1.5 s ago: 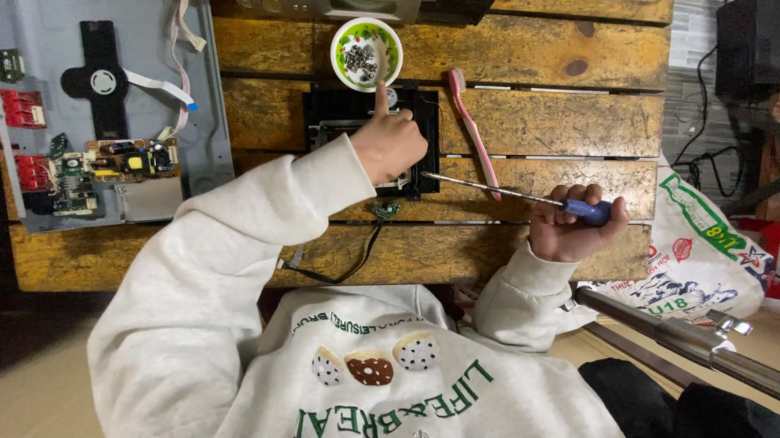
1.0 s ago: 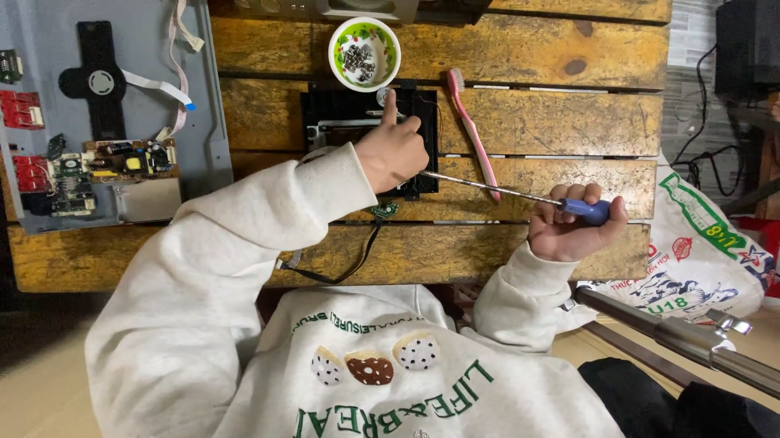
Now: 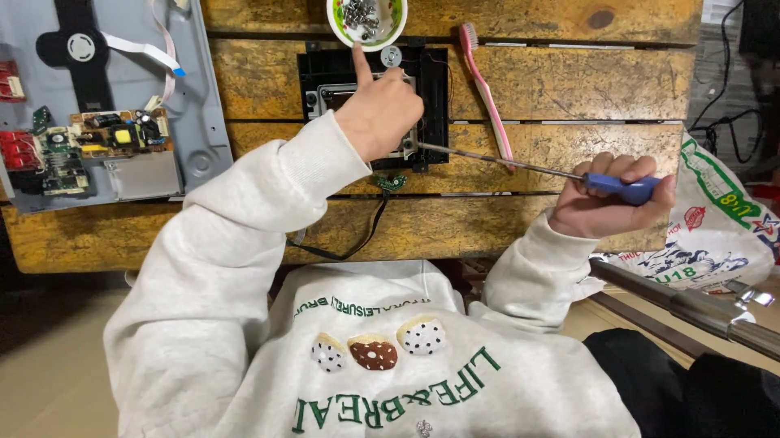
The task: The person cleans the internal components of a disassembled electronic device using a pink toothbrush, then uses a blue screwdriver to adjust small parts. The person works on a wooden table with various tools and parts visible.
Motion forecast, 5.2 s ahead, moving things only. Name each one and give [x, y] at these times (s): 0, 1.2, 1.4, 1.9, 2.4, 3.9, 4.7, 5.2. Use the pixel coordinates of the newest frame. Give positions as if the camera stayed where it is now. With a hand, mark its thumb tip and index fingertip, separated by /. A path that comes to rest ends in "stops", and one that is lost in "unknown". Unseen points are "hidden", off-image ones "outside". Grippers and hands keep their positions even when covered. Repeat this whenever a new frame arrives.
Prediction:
blue-handled screwdriver: [570, 176] [561, 184] [556, 186] [549, 200] stops
left hand: [384, 122]/[392, 130] [401, 129]/[403, 133] [402, 128]/[404, 133] [397, 139]/[403, 130] [392, 141]/[390, 134] [385, 150]/[402, 142] [400, 131]/[392, 141] [378, 141]/[377, 139]
right hand: [671, 179]/[624, 183] [642, 195]/[612, 194] [633, 199]/[601, 194] [618, 224]/[591, 211] [627, 232]/[595, 220] [616, 223]/[587, 211] [631, 222]/[600, 210] [628, 224]/[596, 213]

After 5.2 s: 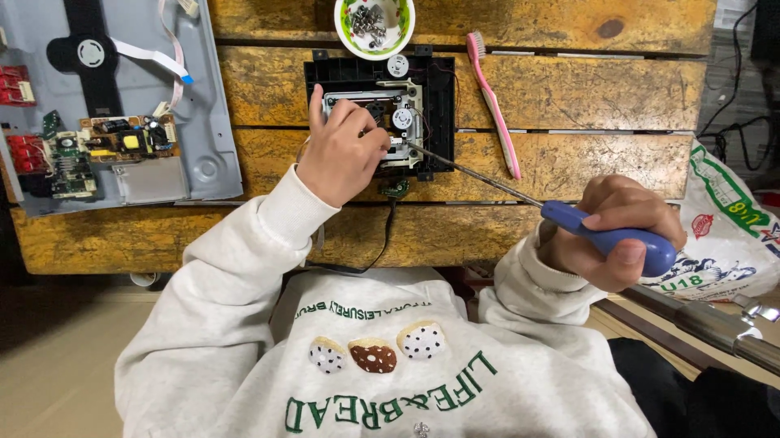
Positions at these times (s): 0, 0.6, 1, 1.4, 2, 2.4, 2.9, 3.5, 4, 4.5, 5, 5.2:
blue-handled screwdriver: [556, 213] [544, 216] [547, 214] [552, 215] [551, 217] [541, 219] [544, 219] [545, 221] [550, 226] [538, 229] [547, 219] [550, 213]
right hand: [632, 242]/[599, 229] [615, 245]/[590, 232] [623, 238]/[593, 229] [633, 238]/[603, 228] [630, 244]/[595, 227] [614, 250]/[583, 232] [620, 251]/[586, 231] [620, 252]/[587, 234] [631, 264]/[596, 242] [611, 273]/[576, 247] [627, 249]/[592, 231] [632, 240]/[597, 225]

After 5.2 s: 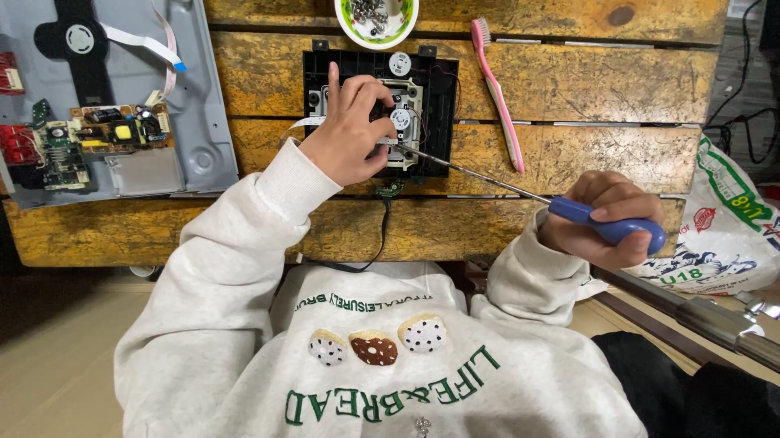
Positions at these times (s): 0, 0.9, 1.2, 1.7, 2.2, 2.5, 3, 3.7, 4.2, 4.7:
blue-handled screwdriver: [557, 206] [560, 208] [560, 208] [561, 203] [568, 201] stops
left hand: [385, 141]/[383, 137] [391, 147]/[387, 136] [389, 148]/[383, 143] [388, 139]/[380, 147] [383, 137]/[382, 145] [393, 140]/[400, 130] [402, 144]/[400, 146] [399, 145]/[400, 128] [396, 135]/[402, 147] [392, 134]/[402, 146]
right hand: [642, 234]/[605, 218] [648, 237]/[609, 220] [648, 236]/[609, 220] [648, 230]/[610, 218] [665, 222]/[619, 212] [665, 219]/[618, 209] [669, 219]/[620, 209] [676, 219]/[628, 209] [668, 221]/[620, 212] [671, 224]/[624, 213]

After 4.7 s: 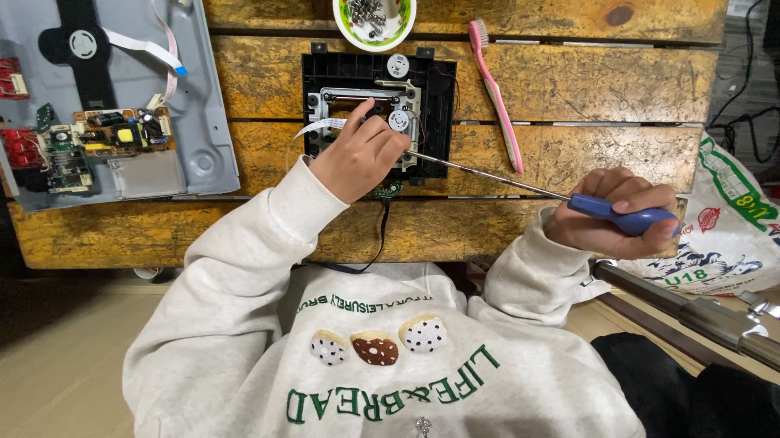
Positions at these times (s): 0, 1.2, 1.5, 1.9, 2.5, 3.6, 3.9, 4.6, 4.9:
blue-handled screwdriver: [572, 202] [573, 211] [575, 208] [579, 204] [583, 200] [555, 170] [553, 169] [539, 163] [484, 132]
left hand: [393, 135]/[402, 147] [388, 135]/[402, 147] [391, 138]/[403, 148] [393, 139]/[403, 147] [402, 156]/[401, 138] [385, 154]/[391, 132] stops
right hand: [673, 223]/[626, 213] [677, 239]/[627, 221] [678, 240]/[628, 220] [684, 235]/[631, 211] [693, 225]/[636, 205] [632, 171]/[600, 164] [627, 169]/[595, 165] [602, 158]/[572, 149] [501, 113]/[501, 99]

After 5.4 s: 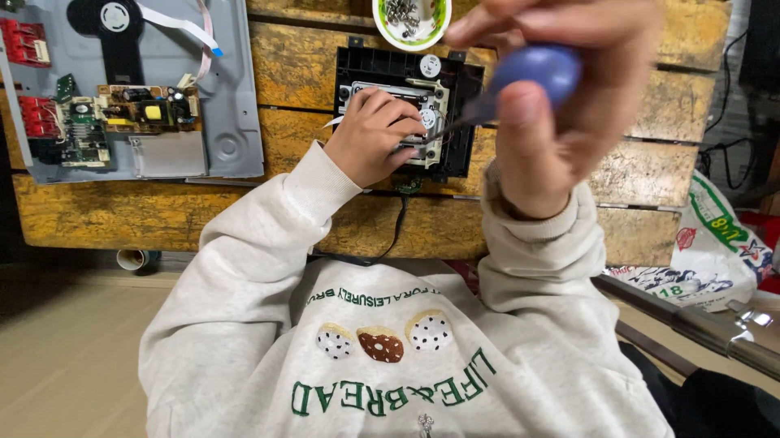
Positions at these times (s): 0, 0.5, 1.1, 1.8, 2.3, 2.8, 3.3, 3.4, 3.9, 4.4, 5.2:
blue-handled screwdriver: [502, 97] [549, 83] [557, 89] [563, 84] [550, 95] [531, 89] [527, 93] [526, 100] [531, 87] [537, 87] [416, 90]
left hand: [418, 149]/[422, 129] [460, 161]/[456, 126] [457, 136]/[459, 128] [456, 132]/[462, 125] [448, 151]/[455, 126] [448, 150]/[454, 127] [445, 142]/[457, 127] [448, 146]/[458, 128] [444, 141]/[455, 126] [450, 151]/[453, 127] [439, 132]/[439, 131]
right hand: [524, 86]/[534, 26] [538, 75]/[605, 18] [567, 104]/[581, 53] [546, 88]/[585, 35] [514, 114]/[580, 50] [462, 108]/[591, 45] [508, 124]/[539, 68] [483, 132]/[545, 77] [491, 112]/[576, 35] [483, 122]/[606, 65] [659, 379]/[563, 318]

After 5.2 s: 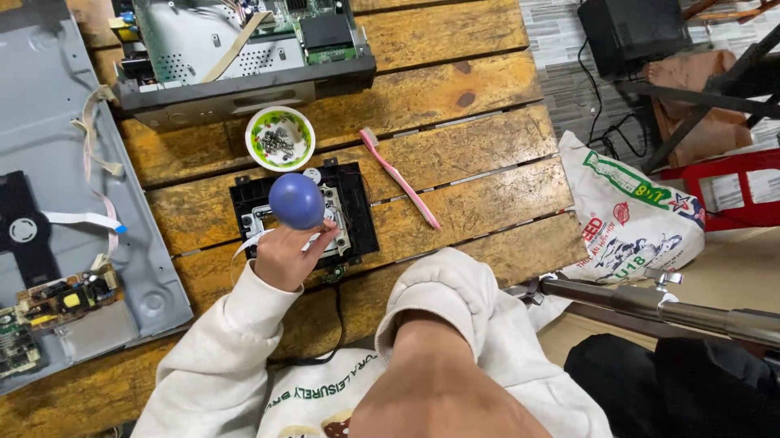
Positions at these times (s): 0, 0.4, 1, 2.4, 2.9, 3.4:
blue-handled screwdriver: [297, 204] [312, 209] [336, 225] [361, 236] [346, 215] [347, 243]
black disc drive mechanism: [306, 219] [306, 219] [306, 219] [306, 219] [306, 219] [322, 212]
green and white bowl of screws: [280, 139] [280, 139] [280, 139] [280, 139] [280, 139] [323, 129]
left hand: [331, 229]/[329, 229] [330, 230]/[328, 230] [325, 234]/[330, 224] [344, 238]/[336, 226] [340, 235]/[339, 226] [347, 243]/[345, 234]
right hand: [418, 433]/[366, 402] outside [312, 262]/[288, 238] [354, 264]/[333, 224] [365, 256]/[334, 209] [310, 280]/[314, 228]

